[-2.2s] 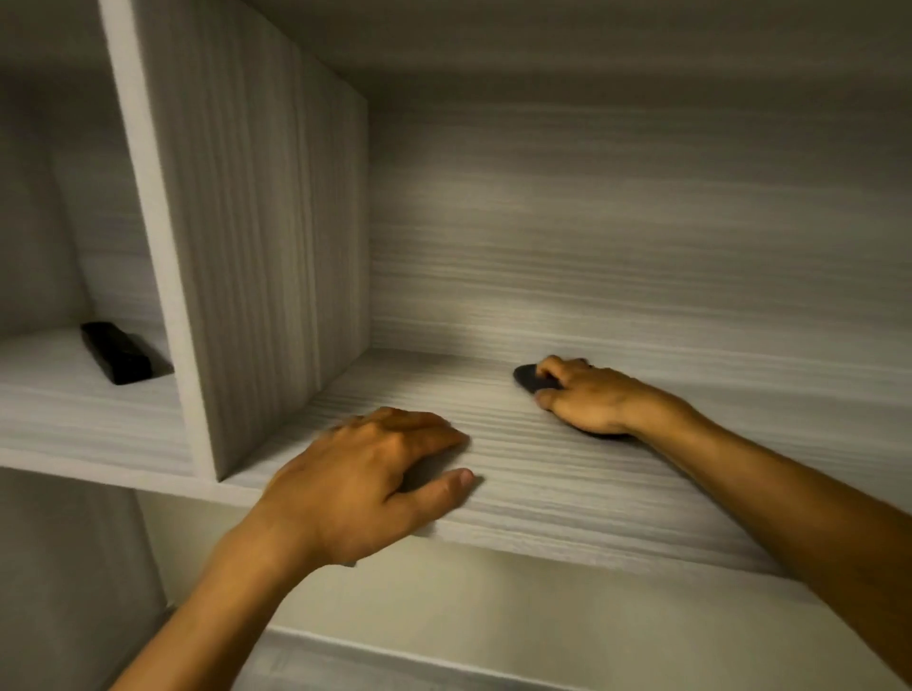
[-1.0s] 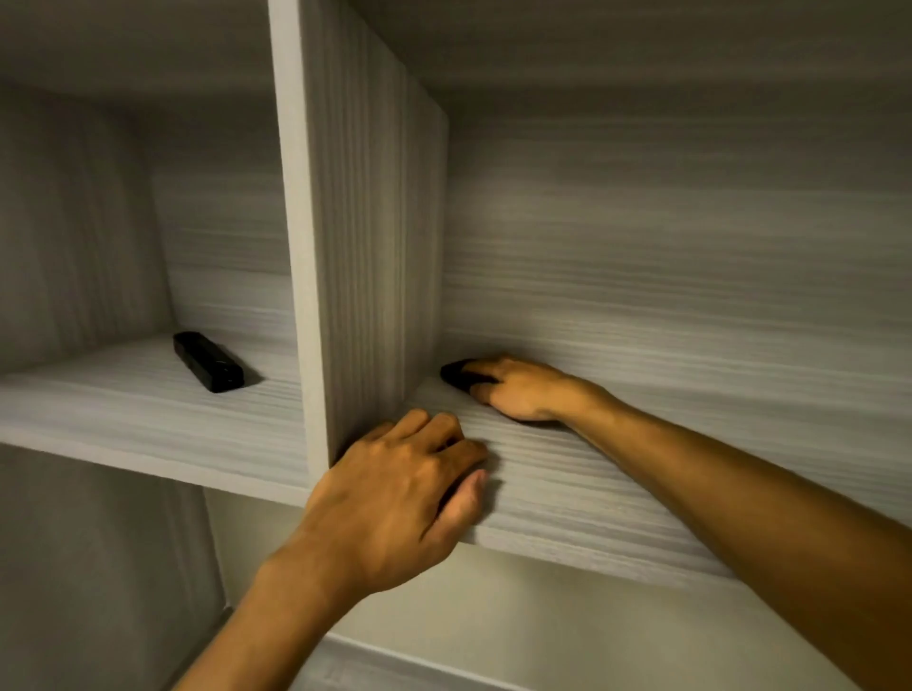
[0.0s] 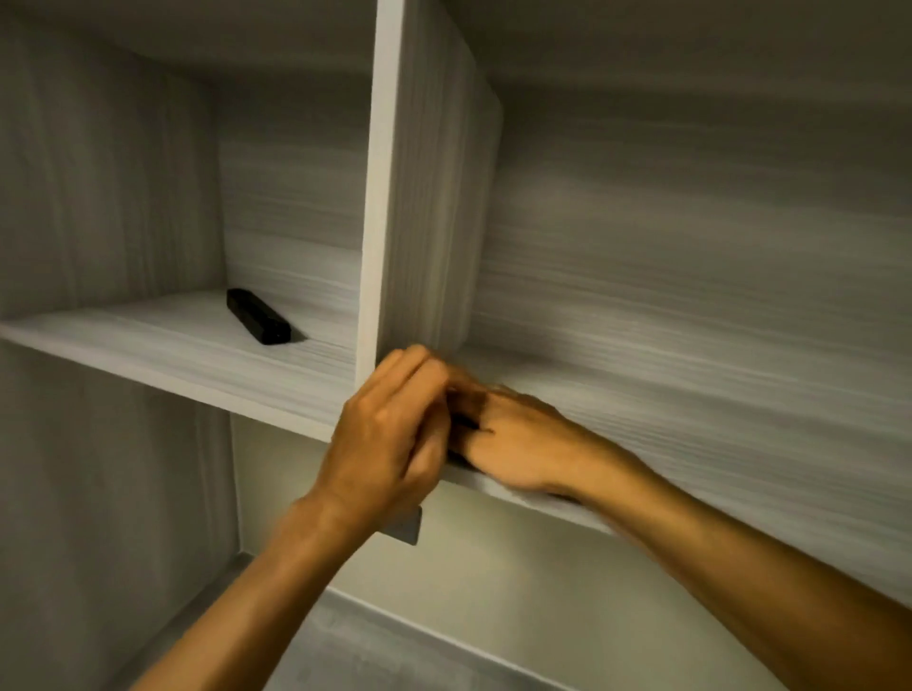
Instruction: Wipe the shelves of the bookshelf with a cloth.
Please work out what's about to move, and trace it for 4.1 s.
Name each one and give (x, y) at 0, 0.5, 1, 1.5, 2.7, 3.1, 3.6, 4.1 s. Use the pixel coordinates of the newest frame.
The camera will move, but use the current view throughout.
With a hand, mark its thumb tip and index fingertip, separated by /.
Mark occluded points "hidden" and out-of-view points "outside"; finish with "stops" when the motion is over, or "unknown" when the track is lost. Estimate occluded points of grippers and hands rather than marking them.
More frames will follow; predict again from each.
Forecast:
dark grey cloth: (465, 439) (537, 446) outside outside (478, 411) (734, 525) outside hidden
left hand: (435, 400)/(456, 393) (497, 409)/(520, 392) outside outside (504, 426)/(517, 407) (643, 524)/(667, 523) outside unknown
right hand: (433, 421)/(416, 412) (494, 485)/(486, 440) outside outside (459, 433)/(449, 400) (737, 590)/(712, 485) outside unknown

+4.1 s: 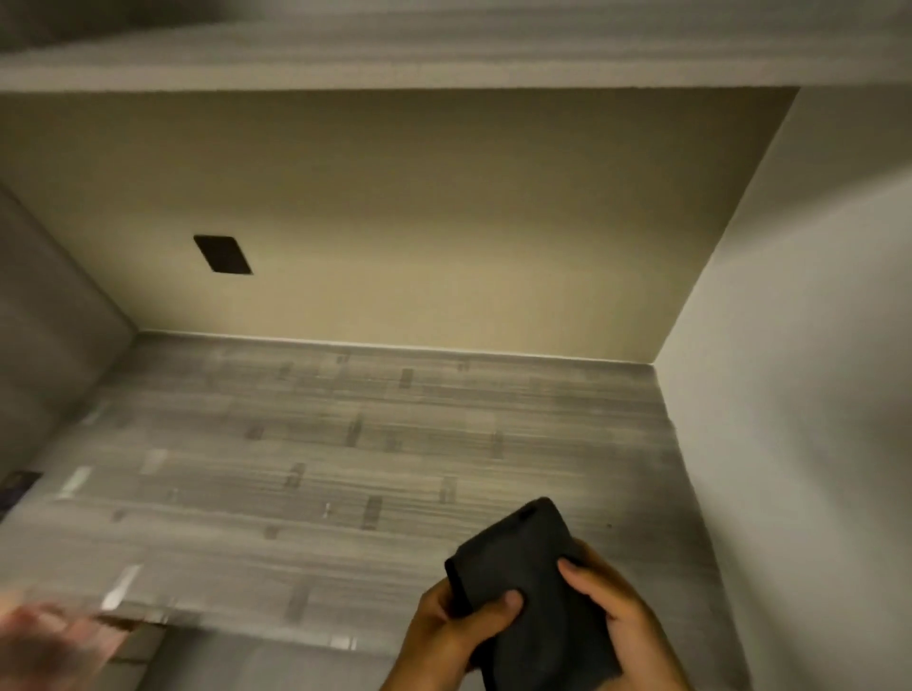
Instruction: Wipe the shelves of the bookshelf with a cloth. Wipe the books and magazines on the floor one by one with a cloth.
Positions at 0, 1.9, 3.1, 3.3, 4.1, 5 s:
dark grey cloth: (533, 598) outside outside outside outside outside
left hand: (535, 611)/(524, 571) outside outside outside outside outside
right hand: (548, 572)/(531, 544) outside outside outside outside outside

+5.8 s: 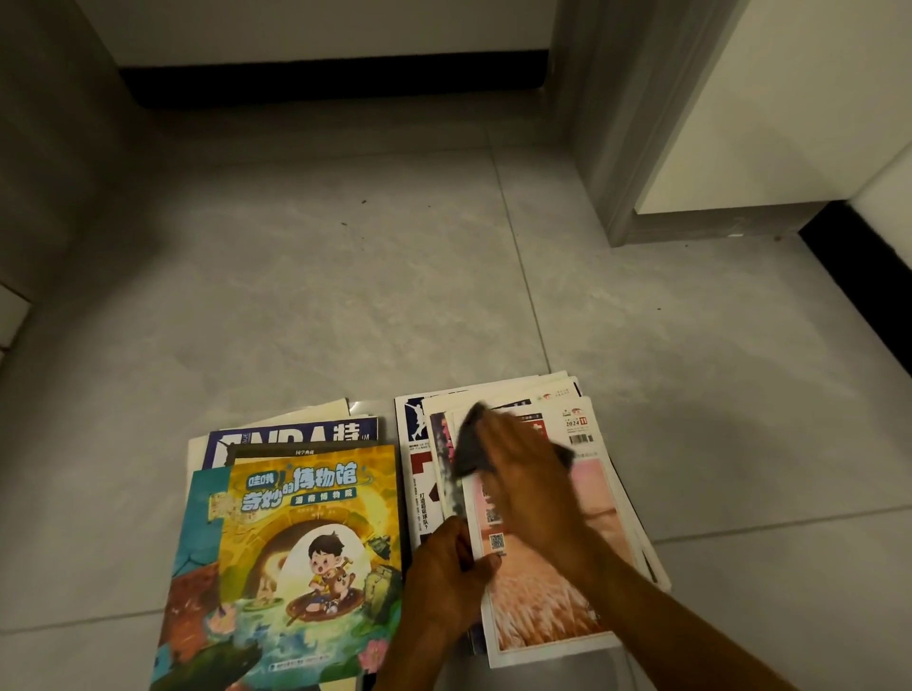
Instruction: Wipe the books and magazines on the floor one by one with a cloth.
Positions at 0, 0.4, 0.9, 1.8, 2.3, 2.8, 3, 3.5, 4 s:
dark grey cloth: (492, 445) (531, 457) (526, 461) (545, 556) (535, 524) (586, 460) (602, 565) (504, 488) (587, 569)
left hand: (499, 555)/(488, 535) (499, 553)/(486, 542) (494, 549)/(484, 544) (478, 537)/(478, 548) (482, 537)/(481, 543) (489, 534)/(479, 546) (491, 536)/(480, 549) (481, 534)/(476, 548) (492, 524)/(489, 540)
right hand: (475, 493)/(468, 439) (520, 490)/(522, 438) (520, 487)/(518, 439) (534, 595)/(520, 542) (524, 561)/(526, 501) (579, 485)/(584, 445) (578, 576)/(583, 526) (497, 513)/(482, 463) (561, 572)/(566, 522)

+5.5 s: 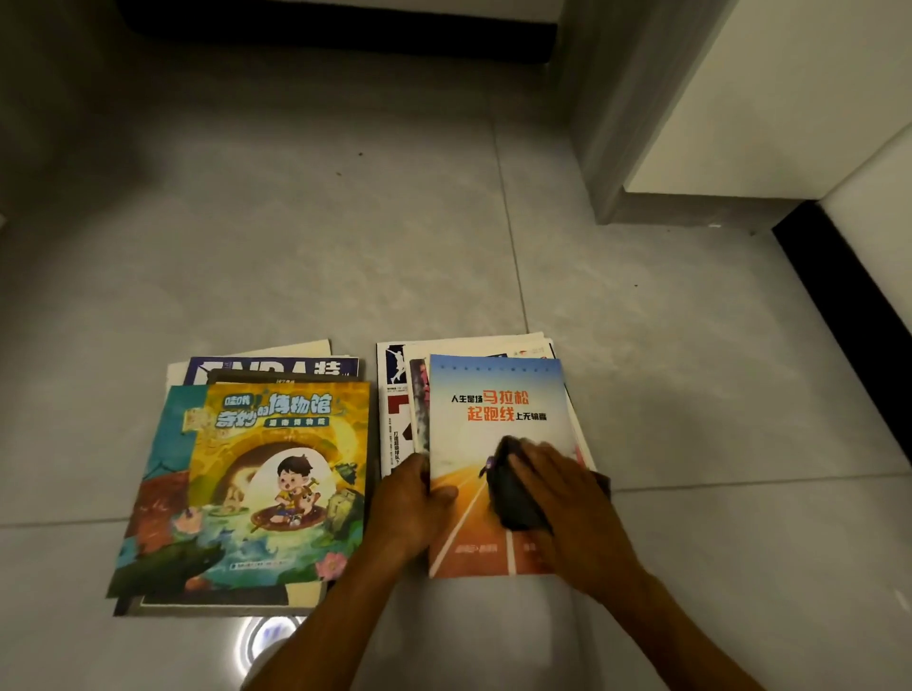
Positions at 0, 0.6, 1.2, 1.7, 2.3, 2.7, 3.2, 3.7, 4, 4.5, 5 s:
dark grey cloth: (524, 487) (526, 486) (478, 470) (460, 403) (501, 365) (466, 372) (526, 479) (538, 371) (569, 513) (517, 548) (618, 570)
magazine with orange field cover: (502, 462) (503, 460) (506, 460) (507, 463) (508, 461) (508, 459) (507, 457) (509, 459) (507, 459) (524, 458) (590, 457)
left hand: (451, 481)/(446, 471) (442, 477)/(446, 479) (458, 491)/(453, 477) (464, 495)/(453, 477) (469, 498)/(456, 480) (457, 491)/(454, 484) (444, 475)/(443, 491) (445, 476)/(444, 493) (444, 476)/(444, 492) (480, 487)/(475, 478) (500, 467)/(494, 474)
right hand: (512, 510)/(519, 454) (499, 502)/(525, 461) (464, 522)/(466, 447) (472, 420)/(465, 370) (484, 402)/(482, 351) (458, 404)/(451, 353) (513, 501)/(512, 447) (529, 393)/(536, 350) (551, 527)/(564, 475) (496, 569)/(508, 496) (599, 501)/(602, 473)

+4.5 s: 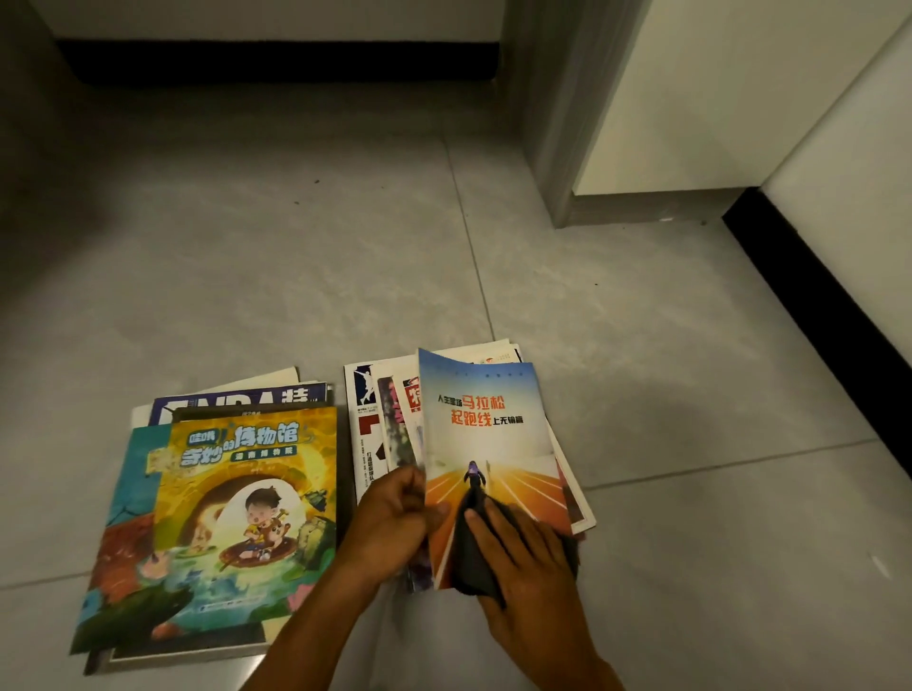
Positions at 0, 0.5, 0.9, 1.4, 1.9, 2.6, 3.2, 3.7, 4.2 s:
dark grey cloth: (492, 556) (585, 566) (544, 591) (456, 471) (465, 465) (537, 413) (585, 580) (739, 578) (677, 512)
magazine with orange field cover: (490, 464) (549, 452) (517, 436) (511, 430) (517, 472) (515, 518) (490, 432) (655, 453) (647, 460)
left hand: (448, 498)/(443, 490) (462, 475)/(460, 483) (487, 492)/(472, 462) (437, 484)/(428, 458) (437, 499)/(439, 463) (449, 503)/(468, 481) (446, 494)/(443, 476) (470, 496)/(459, 487) (466, 504)/(421, 468)
right hand: (473, 579)/(478, 504) (560, 499)/(565, 470) (537, 516)/(523, 489) (455, 491)/(443, 437) (456, 482)/(444, 433) (519, 438)/(513, 405) (560, 515)/(557, 507) (715, 523)/(722, 529) (630, 483)/(657, 464)

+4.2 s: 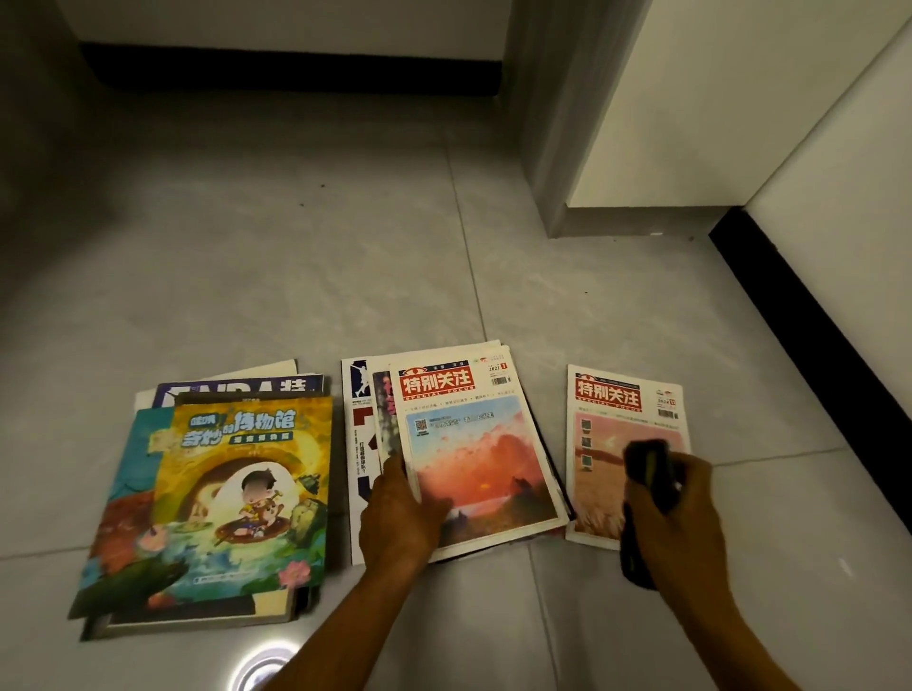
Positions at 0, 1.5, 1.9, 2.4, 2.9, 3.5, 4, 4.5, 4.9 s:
dark grey cloth: (648, 502) (477, 432) (474, 421) (434, 421) (442, 391) (418, 433) (453, 494) (474, 503) (441, 413)
left hand: (453, 493)/(411, 458) (423, 491)/(424, 480) (425, 493)/(426, 478) (425, 495)/(426, 482) (426, 492)/(426, 481) (425, 491)/(424, 483) (418, 494)/(421, 493) (420, 496)/(418, 494) (438, 504)/(431, 480)
right hand: (606, 474)/(632, 457) (470, 473)/(464, 424) (451, 443)/(451, 419) (423, 434)/(414, 399) (427, 404)/(427, 362) (398, 460)/(387, 414) (437, 517)/(431, 485) (468, 527)/(461, 490) (429, 429)/(421, 388)

